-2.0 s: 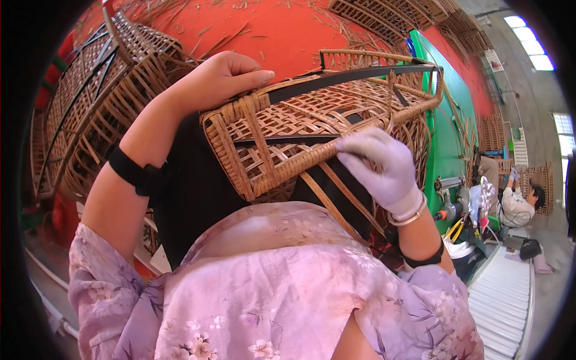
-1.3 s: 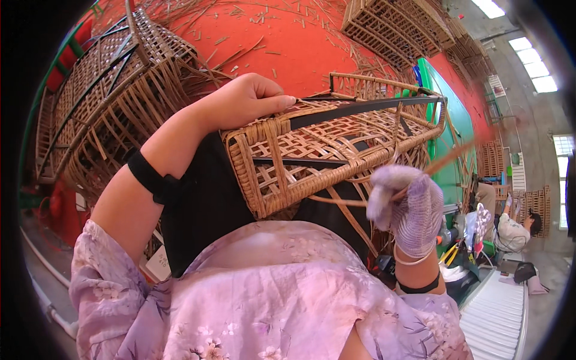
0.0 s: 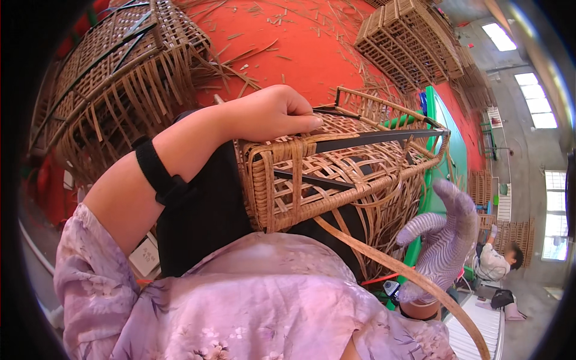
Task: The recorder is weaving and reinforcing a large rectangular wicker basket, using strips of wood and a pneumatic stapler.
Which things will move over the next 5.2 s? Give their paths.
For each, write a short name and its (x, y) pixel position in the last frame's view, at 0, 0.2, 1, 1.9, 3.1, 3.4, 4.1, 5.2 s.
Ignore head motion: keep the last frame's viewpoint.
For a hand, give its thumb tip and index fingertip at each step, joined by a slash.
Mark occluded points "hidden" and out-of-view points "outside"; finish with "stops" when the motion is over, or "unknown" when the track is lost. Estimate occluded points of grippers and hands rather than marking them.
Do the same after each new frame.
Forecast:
rectangular wicker basket with black metal frame: (340, 164) (340, 164) (339, 160) (338, 160) (339, 154) (340, 156) (337, 151) (351, 161)
long wicker strip: (409, 273) (380, 262) (376, 224) (349, 174) (344, 239) (345, 238) (344, 241) (272, 196)
left hand: (318, 126)/(292, 134) (321, 125)/(296, 133) (316, 128)/(297, 135) (318, 128)/(295, 133) (317, 127)/(296, 134) (316, 130)/(303, 134) (313, 133)/(294, 137) (270, 101)/(249, 111)
right hand: (407, 267)/(438, 192) (444, 282)/(415, 237) (422, 148)/(433, 120) (360, 179)/(357, 160) (331, 162)/(327, 145) (323, 158)/(319, 142) (324, 179)/(330, 156) (437, 258)/(427, 263)

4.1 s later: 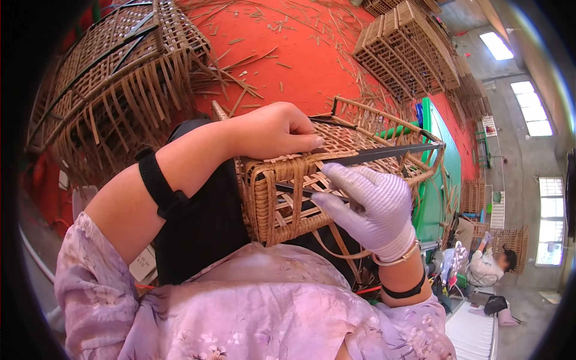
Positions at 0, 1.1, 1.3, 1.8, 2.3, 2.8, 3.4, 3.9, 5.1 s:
rectangular wicker basket with black metal frame: (337, 166) (349, 173) (349, 171) (351, 169) (349, 180) (327, 180) (307, 180) stops
long wicker strip: (347, 256) (265, 205) (262, 204) (276, 208) (360, 229) (371, 217) (362, 220) (360, 220) (372, 222)
gray pneumatic stapler: (429, 257) (429, 257) (430, 255) (446, 251) (489, 242) (468, 175) (383, 143) (361, 131) (366, 118)
left hand: (315, 148)/(296, 151) (273, 114)/(252, 122) (272, 114)/(250, 122) (281, 122)/(256, 127) (313, 142)/(286, 146) (321, 146)/(295, 147) (321, 145)/(294, 144) (320, 145)/(294, 143) (319, 152)/(298, 151)
right hand: (326, 195)/(332, 173) (430, 266)/(420, 271) (432, 259)/(422, 261) (451, 240)/(446, 242) (500, 238)/(493, 243) (478, 233)/(471, 196) (427, 202)/(423, 178) (417, 193)/(415, 180) (415, 161)/(411, 156)

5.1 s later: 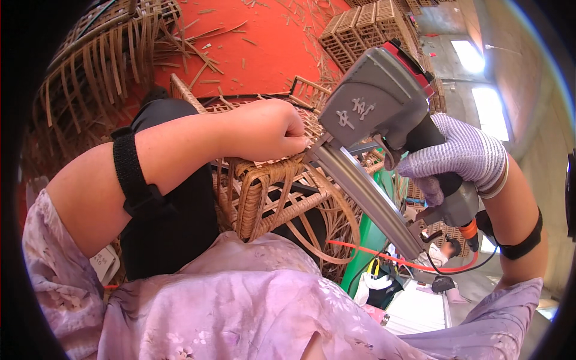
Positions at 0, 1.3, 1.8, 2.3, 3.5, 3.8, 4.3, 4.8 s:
rectangular wicker basket with black metal frame: (284, 175) (287, 174) (283, 176) (287, 175) (284, 177) (286, 177) (287, 178) (325, 174)
long wicker strip: (349, 216) (351, 212) (348, 214) (354, 213) (349, 219) (348, 217) (349, 220) (338, 219)
gray pneumatic stapler: (383, 135) (390, 147) (378, 140) (395, 154) (383, 146) (374, 131) (376, 139) (431, 204)
right hand: (406, 173)/(395, 162) (410, 196)/(399, 167) (400, 193)/(391, 168) (412, 198)/(400, 175) (402, 188)/(391, 169) (399, 165)/(414, 172) (402, 179)/(393, 165) (421, 209)/(408, 194)

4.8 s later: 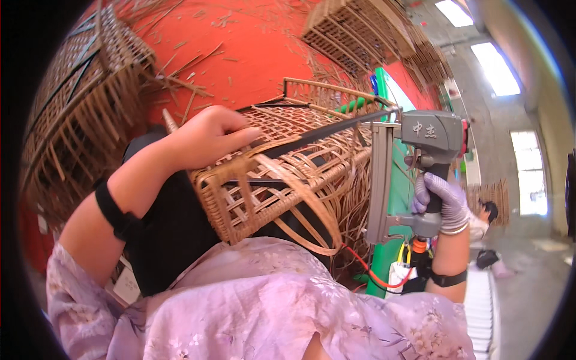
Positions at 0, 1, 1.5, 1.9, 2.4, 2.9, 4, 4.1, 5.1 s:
rectangular wicker basket with black metal frame: (297, 162) (302, 142) (297, 145) (288, 146) (291, 154) (295, 156) (279, 158) stops
long wicker strip: (320, 207) (265, 228) (273, 223) (264, 220) (317, 192) stops
gray pneumatic stapler: (419, 162) (405, 210) (406, 216) stops
yellow-handled cutting pliers: (404, 253) (404, 253) (404, 253) (403, 245) (409, 245) (445, 197) (290, 122) (290, 122) (281, 122)
left hand: (256, 139)/(233, 146) (205, 117)/(183, 126) (207, 135)/(208, 126) (195, 145)/(193, 129) (241, 163)/(235, 140) (241, 145)/(236, 142) (242, 148)/(240, 144) stops
right hand: (424, 175)/(407, 161) (411, 212)/(396, 212) (389, 253)/(397, 260) (391, 252)/(402, 253) (402, 253)/(412, 254) (440, 204)/(445, 192) (328, 126)/(308, 114) (328, 127)/(308, 115) (324, 132)/(299, 115)

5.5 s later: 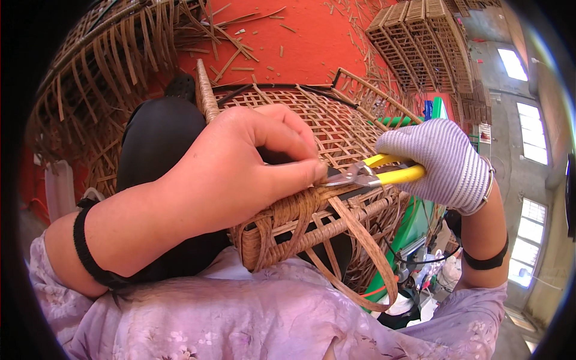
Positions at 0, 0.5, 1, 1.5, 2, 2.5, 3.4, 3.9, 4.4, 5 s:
rectangular wicker basket with black metal frame: (326, 171) (332, 168) (332, 168) (332, 168) (325, 164) (385, 95) (392, 34) (391, 30) (383, 45) (369, 54)
yellow-handled cutting pliers: (373, 172) (483, 214) (404, 274) (393, 277) (416, 316) hidden hidden hidden hidden hidden
left hand: (313, 173)/(310, 167) (115, 73)/(149, 47) (108, 131)/(138, 93) (169, 196)/(190, 157) (219, 233)/(220, 195) (484, 89)/(443, 35) (426, 28)/(426, 9) (408, 25)/(412, 13) (207, 83)/(214, 77) (217, 60)/(203, 51)
right hand: (394, 178)/(380, 150) (456, 208)/(470, 196) (398, 269)/(403, 276) (391, 284)/(396, 283) (361, 250)/(374, 232) (401, 180)/(423, 172) (451, 45)/(450, 55) (461, 55)/(457, 60) (505, 111)/(492, 103) (511, 136)/(506, 122)

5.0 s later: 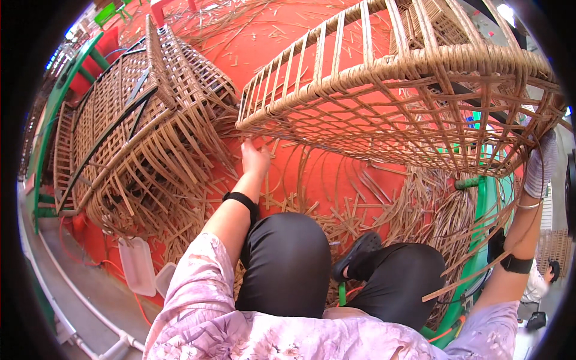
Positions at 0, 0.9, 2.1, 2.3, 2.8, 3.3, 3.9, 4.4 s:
rectangular wicker basket with black metal frame: (396, 99) (409, 90) (383, 113) (385, 109) (387, 104) (390, 109) (391, 106) (396, 131)
left hand: (264, 145)/(248, 138) (225, 176)/(224, 181) (207, 202)/(204, 206) (224, 194)/(212, 191) (249, 174)/(248, 178) (246, 180)/(244, 192) (251, 189)/(250, 198) (126, 195)/(156, 157)
right hand: (546, 134)/(538, 117) (526, 123)/(514, 111) (545, 137)/(535, 124) (547, 144)/(536, 127) (542, 136)/(537, 122) (539, 128)/(532, 115) (537, 129)/(531, 112) (444, 262)/(477, 232)

